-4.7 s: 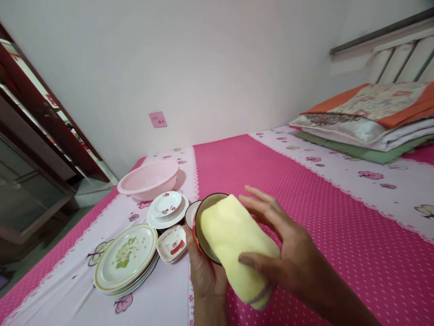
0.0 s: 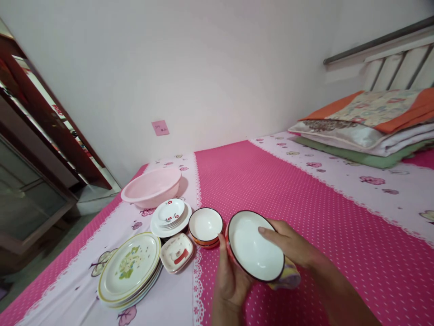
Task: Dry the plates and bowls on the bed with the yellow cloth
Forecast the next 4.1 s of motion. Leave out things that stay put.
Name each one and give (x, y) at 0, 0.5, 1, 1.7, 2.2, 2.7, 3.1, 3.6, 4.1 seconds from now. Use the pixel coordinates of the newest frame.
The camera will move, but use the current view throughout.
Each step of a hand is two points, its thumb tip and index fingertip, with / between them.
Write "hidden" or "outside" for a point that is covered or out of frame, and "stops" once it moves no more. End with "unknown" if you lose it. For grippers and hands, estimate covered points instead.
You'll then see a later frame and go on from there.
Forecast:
red floral bowl: (254, 246) (256, 208) (217, 197) (209, 197) stops
yellow cloth: (288, 274) (288, 274) (288, 274) (288, 274) (288, 274) (288, 274) (288, 274) (265, 255) (268, 257)
orange bowl: (205, 227) (205, 227) (205, 227) (205, 227) (199, 232) (202, 220) (214, 230) (214, 225) (225, 223)
left hand: (222, 231)/(245, 226) (234, 230)/(252, 228) (232, 238)/(238, 236) (229, 239)/(235, 237) (228, 240)/(233, 237) (229, 238)/(234, 239) (225, 229)/(218, 212) (206, 230)/(201, 216) (209, 230)/(206, 217)
right hand: (255, 227)/(248, 230) (259, 212)/(260, 211) (221, 192)/(222, 193) (219, 202)/(221, 203) (216, 221)/(220, 219) (222, 208)/(229, 213) (245, 218)/(251, 226) (255, 236)/(259, 237) (265, 244)/(263, 236)

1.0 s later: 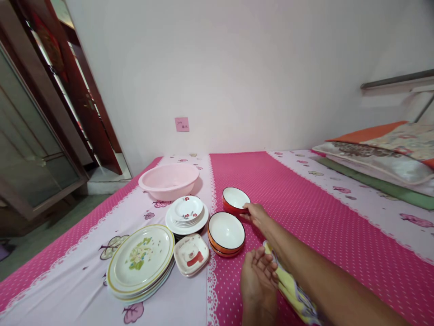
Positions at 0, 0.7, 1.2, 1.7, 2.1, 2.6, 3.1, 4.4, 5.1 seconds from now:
red floral bowl: (236, 201) (227, 200) stops
yellow cloth: (293, 290) (293, 290) (293, 290) (293, 290) (293, 290) (285, 276) (285, 279) (298, 267) (302, 260)
orange bowl: (226, 233) (226, 233) (226, 234) (238, 222) (282, 236) (264, 230) (271, 231) (275, 234) (297, 246)
left hand: (254, 249)/(263, 249) (250, 249)/(259, 249) (248, 250)/(257, 249) (250, 249)/(259, 250) (263, 238)/(246, 218) (234, 233)/(226, 218) (237, 235)/(232, 220) (240, 237)/(233, 220) (261, 245)/(242, 226)
right hand: (241, 197)/(240, 199) (238, 207)/(239, 209) (233, 226)/(236, 225) (244, 214)/(251, 221) (278, 230)/(282, 241) (288, 253)/(291, 255) (295, 264)/(291, 255) (307, 287)/(284, 272) (350, 253)/(330, 234)

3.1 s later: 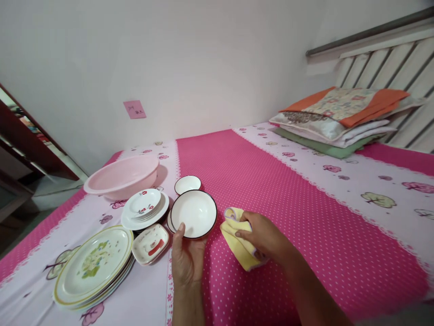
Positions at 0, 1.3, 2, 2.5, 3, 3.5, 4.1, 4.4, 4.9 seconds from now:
yellow cloth: (242, 240) (253, 227) (249, 223) (232, 237) (224, 229) (231, 235) (227, 227) (236, 255) (228, 238)
orange bowl: (193, 215) (199, 215) (215, 221) (214, 220) (209, 216) (216, 224) (215, 227) (227, 223) (216, 222)
left hand: (183, 221)/(181, 208) (187, 222)/(183, 208) (205, 224)/(195, 210) (210, 219)/(211, 207) (196, 219)/(202, 210) (209, 232)/(200, 205) (201, 228)/(210, 213) (221, 238)/(201, 204) (204, 226)/(210, 212)
right hand: (239, 229)/(238, 222) (249, 244)/(234, 237) (263, 213)/(255, 200) (226, 233)/(216, 229) (215, 252)/(200, 232) (215, 250)/(211, 222) (215, 253)/(212, 236) (226, 237)/(220, 219) (215, 250)/(213, 231)

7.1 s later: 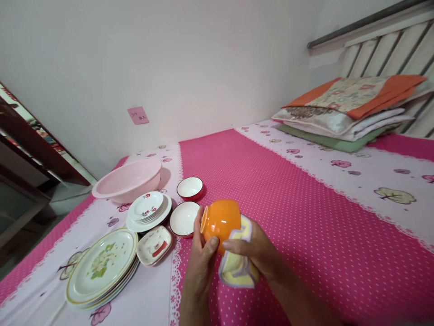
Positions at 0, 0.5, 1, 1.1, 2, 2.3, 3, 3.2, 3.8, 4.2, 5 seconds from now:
yellow cloth: (239, 260) (229, 249) (237, 250) (230, 248) (232, 241) (247, 249) (247, 249) (246, 249) (251, 249) (227, 233) (234, 242)
orange bowl: (222, 225) (215, 225) (218, 222) (215, 224) (214, 225) (223, 222) (223, 221) (222, 221) (222, 225) (210, 221) (216, 219)
left hand: (213, 234)/(203, 209) (201, 225)/(211, 215) (210, 237)/(208, 212) (206, 230)/(212, 213) (201, 226)/(214, 218) (220, 240)/(211, 210) (216, 236)/(212, 212) (214, 234)/(212, 212) (209, 237)/(210, 216) (201, 225)/(210, 216) (204, 221)/(216, 211)
right hand: (223, 248)/(219, 223) (215, 260)/(212, 235) (216, 260)/(217, 227) (215, 260)/(215, 232) (218, 261)/(210, 231) (232, 246)/(223, 221) (231, 247)/(222, 219) (229, 247)/(222, 220) (235, 243)/(222, 218) (218, 255)/(208, 216) (219, 249)/(215, 216)

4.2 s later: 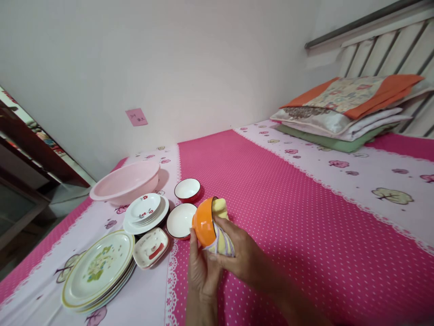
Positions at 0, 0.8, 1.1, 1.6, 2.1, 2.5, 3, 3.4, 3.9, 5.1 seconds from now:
yellow cloth: (222, 235) (228, 245) (246, 249) (237, 247) (236, 246) (230, 232) (246, 235) (243, 228) (224, 244) (266, 255)
orange bowl: (205, 223) (212, 221) (219, 227) (217, 221) (208, 242) (200, 243) (191, 244) (211, 244) (202, 236) (231, 247)
left hand: (197, 227)/(205, 218) (200, 224)/(212, 213) (213, 233)/(206, 210) (194, 221)/(210, 211) (186, 227)/(193, 217) (170, 231)/(180, 224) (160, 235)/(167, 233) (185, 227)/(192, 246) (199, 229)/(205, 252) (203, 223)/(212, 241)
right hand: (213, 258)/(203, 219) (213, 252)/(210, 218) (232, 225)/(225, 220) (222, 244)/(218, 220) (225, 262)/(211, 228) (226, 246)/(217, 210) (239, 216)/(240, 202) (243, 233)/(239, 203) (210, 250)/(210, 216) (250, 214)/(237, 223)

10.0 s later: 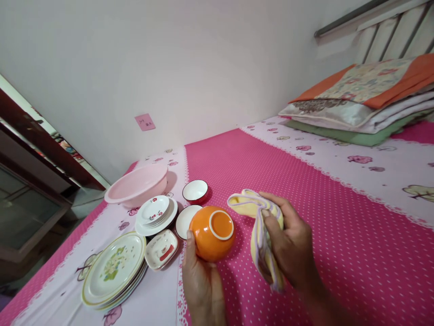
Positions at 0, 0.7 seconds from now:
yellow cloth: (262, 231) (254, 255)
right hand: (262, 210)/(256, 197) (241, 237)/(228, 235)

